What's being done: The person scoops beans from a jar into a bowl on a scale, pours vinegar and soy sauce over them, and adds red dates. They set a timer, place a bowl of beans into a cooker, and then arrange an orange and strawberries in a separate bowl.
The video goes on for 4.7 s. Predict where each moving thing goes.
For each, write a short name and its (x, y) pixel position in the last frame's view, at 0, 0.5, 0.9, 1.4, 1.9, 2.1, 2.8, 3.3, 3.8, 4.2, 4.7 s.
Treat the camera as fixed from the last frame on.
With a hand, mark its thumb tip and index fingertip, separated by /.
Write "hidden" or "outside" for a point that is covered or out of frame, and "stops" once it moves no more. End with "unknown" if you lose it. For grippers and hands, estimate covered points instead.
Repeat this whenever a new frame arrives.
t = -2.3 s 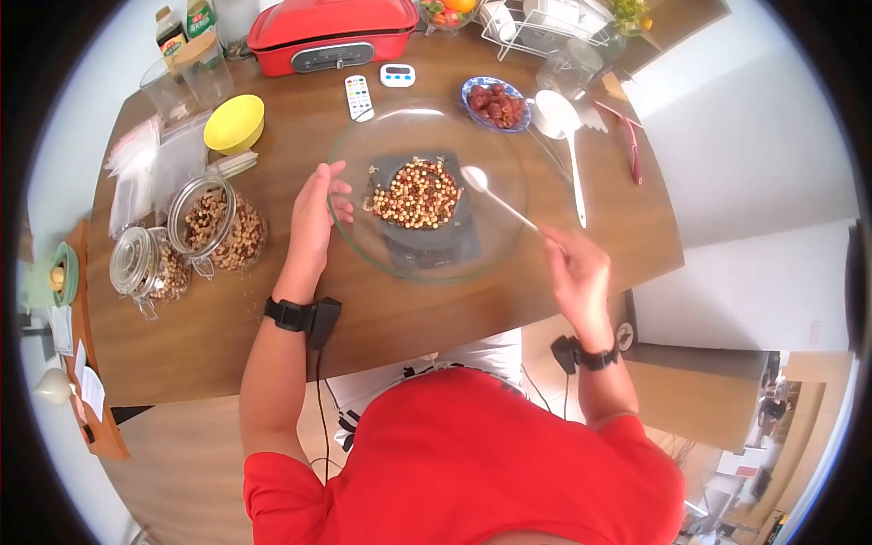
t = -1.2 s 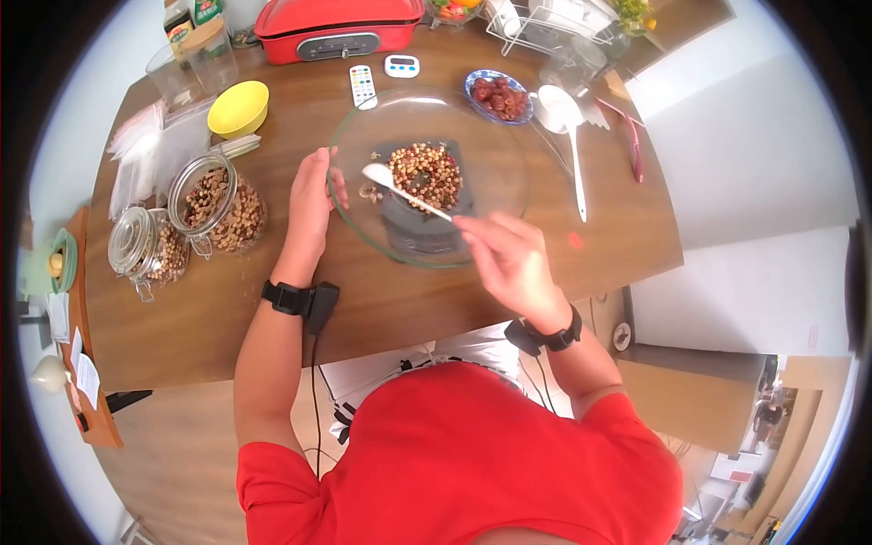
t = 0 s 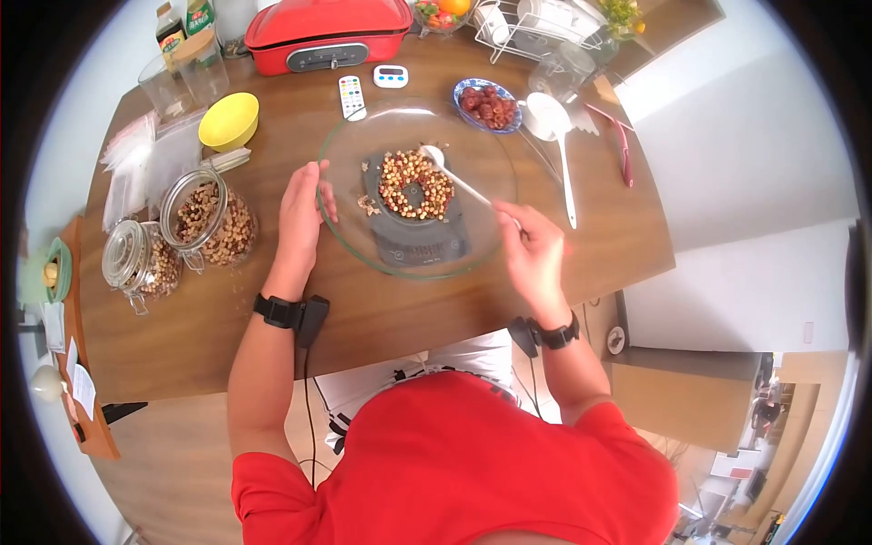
small white long-handled spoon: (461, 183) (459, 235) (482, 202) (473, 194) (430, 191) (441, 207) (462, 221) (459, 218) (406, 176) (469, 202) (465, 212)
right hand: (505, 216)/(498, 206) (517, 270)/(507, 258) (525, 240)/(519, 228) (520, 235)/(514, 223) (486, 217)/(476, 205) (500, 241)/(488, 226) (521, 260)/(513, 246) (512, 252)/(505, 240) (464, 207)/(453, 193) (527, 244)/(517, 231) (511, 248)/(504, 235)

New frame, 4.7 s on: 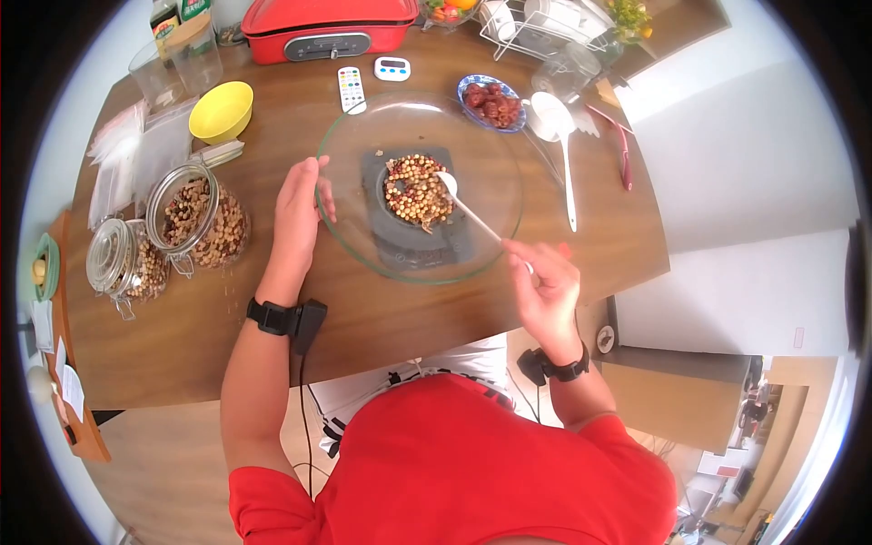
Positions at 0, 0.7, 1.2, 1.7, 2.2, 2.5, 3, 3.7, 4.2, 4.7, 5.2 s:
small white long-handled spoon: (474, 217) (487, 188) (491, 211) (472, 214) (452, 194) (456, 241) (440, 196) (449, 209) (458, 225) stops
right hand: (520, 255)/(514, 242) (528, 229)/(521, 216) (541, 255)/(535, 242) (520, 258)/(513, 246) (503, 227)/(494, 214) (518, 275)/(505, 261) (502, 230)/(491, 218) (510, 258)/(499, 242) (512, 274)/(512, 244) (538, 245)/(534, 238) (521, 250)/(517, 248)

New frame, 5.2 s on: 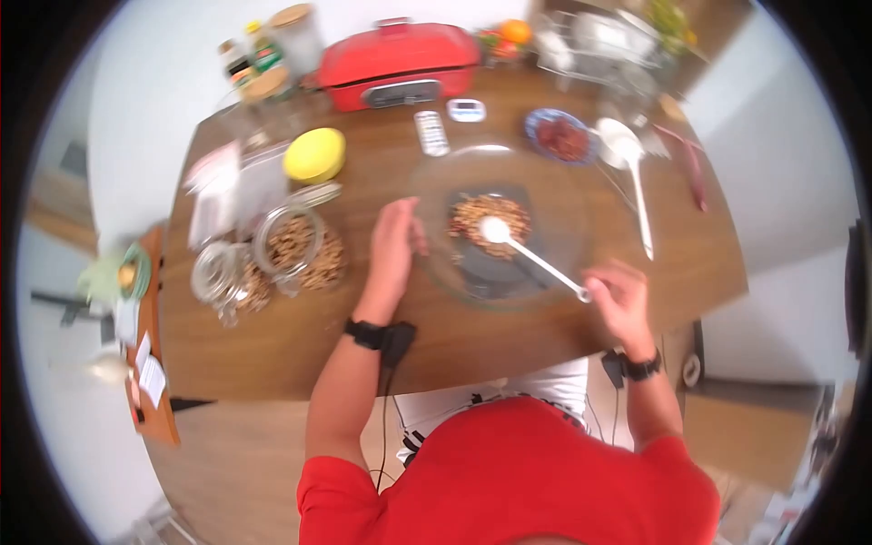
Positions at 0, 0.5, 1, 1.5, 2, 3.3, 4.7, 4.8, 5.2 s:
thin metal tongs: (617, 187) (617, 187) (617, 187) (617, 187) (610, 181) (592, 160) (605, 177) (600, 168) (581, 160)
red date: hidden hidden hidden hidden hidden (579, 140) (518, 208) stops
right hand: (589, 278)/(586, 277) (583, 278)/(580, 276) (594, 286)/(592, 287) (622, 242)/(628, 233) (622, 209)/(628, 202) (600, 182)/(610, 193) (614, 189)/(621, 192) (611, 188)/(617, 192) (593, 179)/(601, 185)

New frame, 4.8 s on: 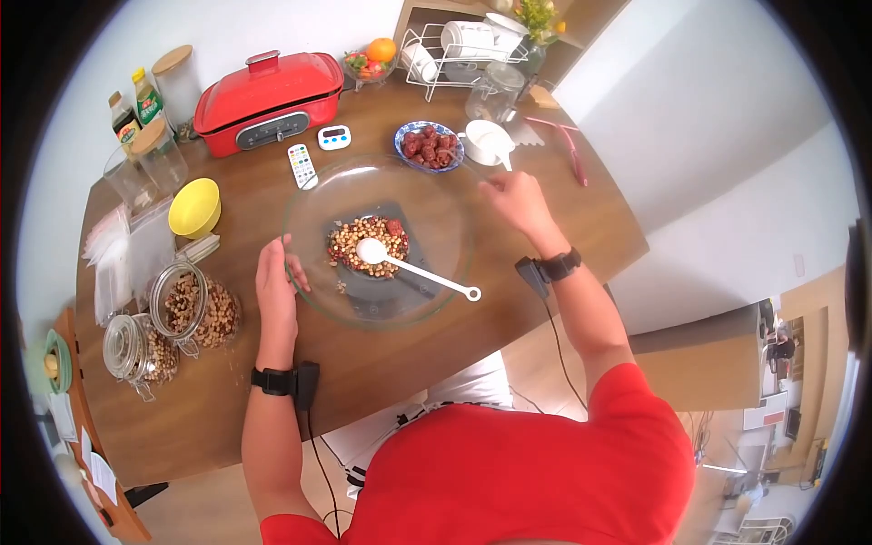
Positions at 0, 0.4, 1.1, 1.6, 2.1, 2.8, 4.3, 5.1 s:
small white long-handled spoon: (420, 272) (420, 272) (420, 272) (420, 272) (420, 272) (420, 272) (420, 268) (381, 281)
thin metal tongs: (469, 169) (449, 165) (415, 203) (466, 167) (450, 172) (484, 176) (475, 202) (475, 202)
red date: hidden (428, 151) (393, 227) stops
red date: hidden hidden hidden hidden (424, 157) (377, 234) stops
left hand: (275, 242)/(290, 238) (275, 242)/(289, 237) (274, 243)/(291, 239) (275, 241)/(291, 238) (274, 242)/(290, 239) (276, 242)/(292, 237) (265, 241)/(280, 260) (269, 241)/(283, 259)
right hand: (483, 185)/(491, 188) (464, 181)/(474, 185) (440, 217)/(447, 212) (476, 180)/(486, 182) (470, 192)/(476, 194) (488, 197)/(496, 195) (457, 290)/(461, 281) (433, 293)/(431, 288)

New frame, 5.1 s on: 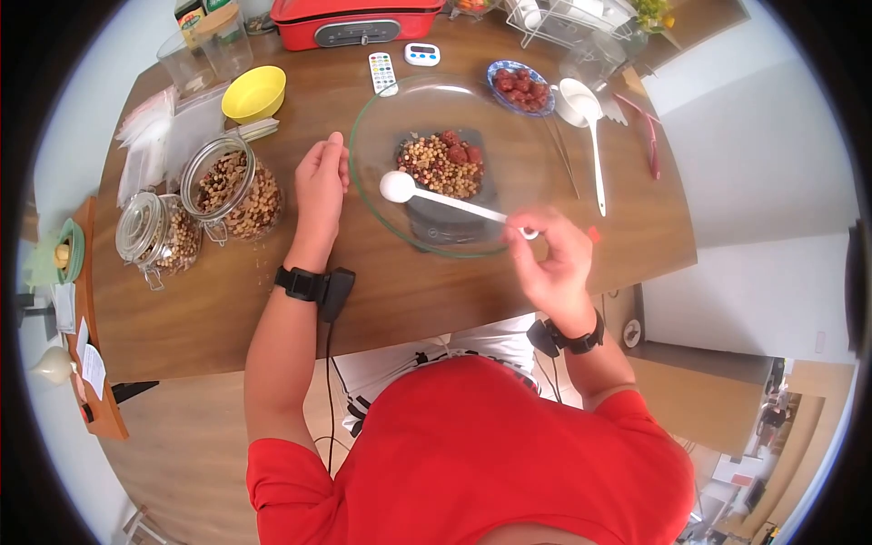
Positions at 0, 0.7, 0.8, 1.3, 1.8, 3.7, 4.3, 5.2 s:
small white long-handled spoon: (455, 203) (461, 185) (448, 183) (485, 175) (485, 166) (515, 231) (510, 172) (509, 158)
right hand: (514, 229)/(516, 221) (513, 224)/(508, 210) (502, 221)/(496, 206) (528, 213)/(525, 201) (525, 203)/(522, 189) (573, 257)/(565, 249) (559, 214)/(555, 201) (554, 191)/(546, 180)

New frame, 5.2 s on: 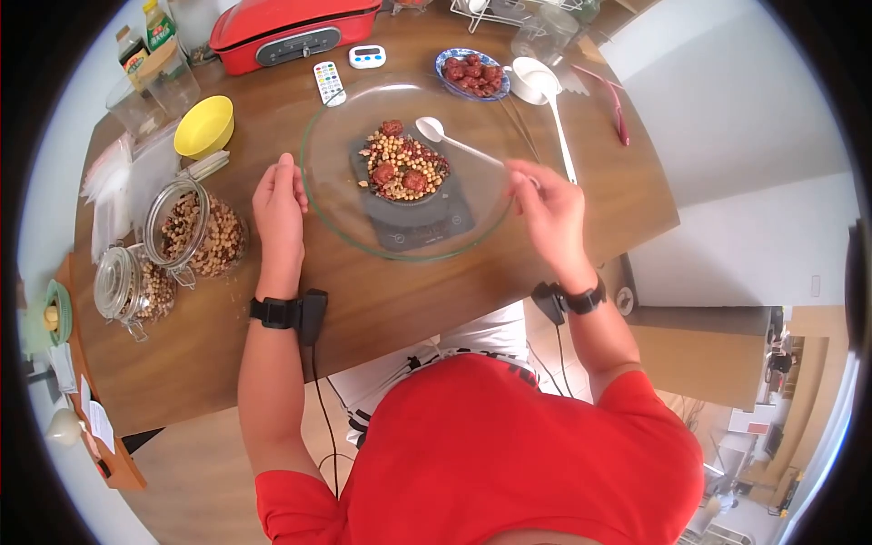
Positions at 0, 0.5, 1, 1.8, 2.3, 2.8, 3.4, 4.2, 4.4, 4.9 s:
small white long-handled spoon: (467, 149) (450, 172) (460, 214) (451, 182) (486, 183) (499, 156) (467, 159) (454, 149) (450, 146) (429, 158)
red date: (392, 128) (391, 167) (391, 190) stops
right hand: (517, 176)/(507, 166) (513, 190)/(499, 178) (527, 250)/(513, 241) (520, 213)/(501, 201) (546, 203)/(536, 196) (547, 180)/(537, 170) (525, 187)/(515, 176) (514, 176)/(504, 163) (505, 170)/(496, 159) (489, 175)/(478, 164)

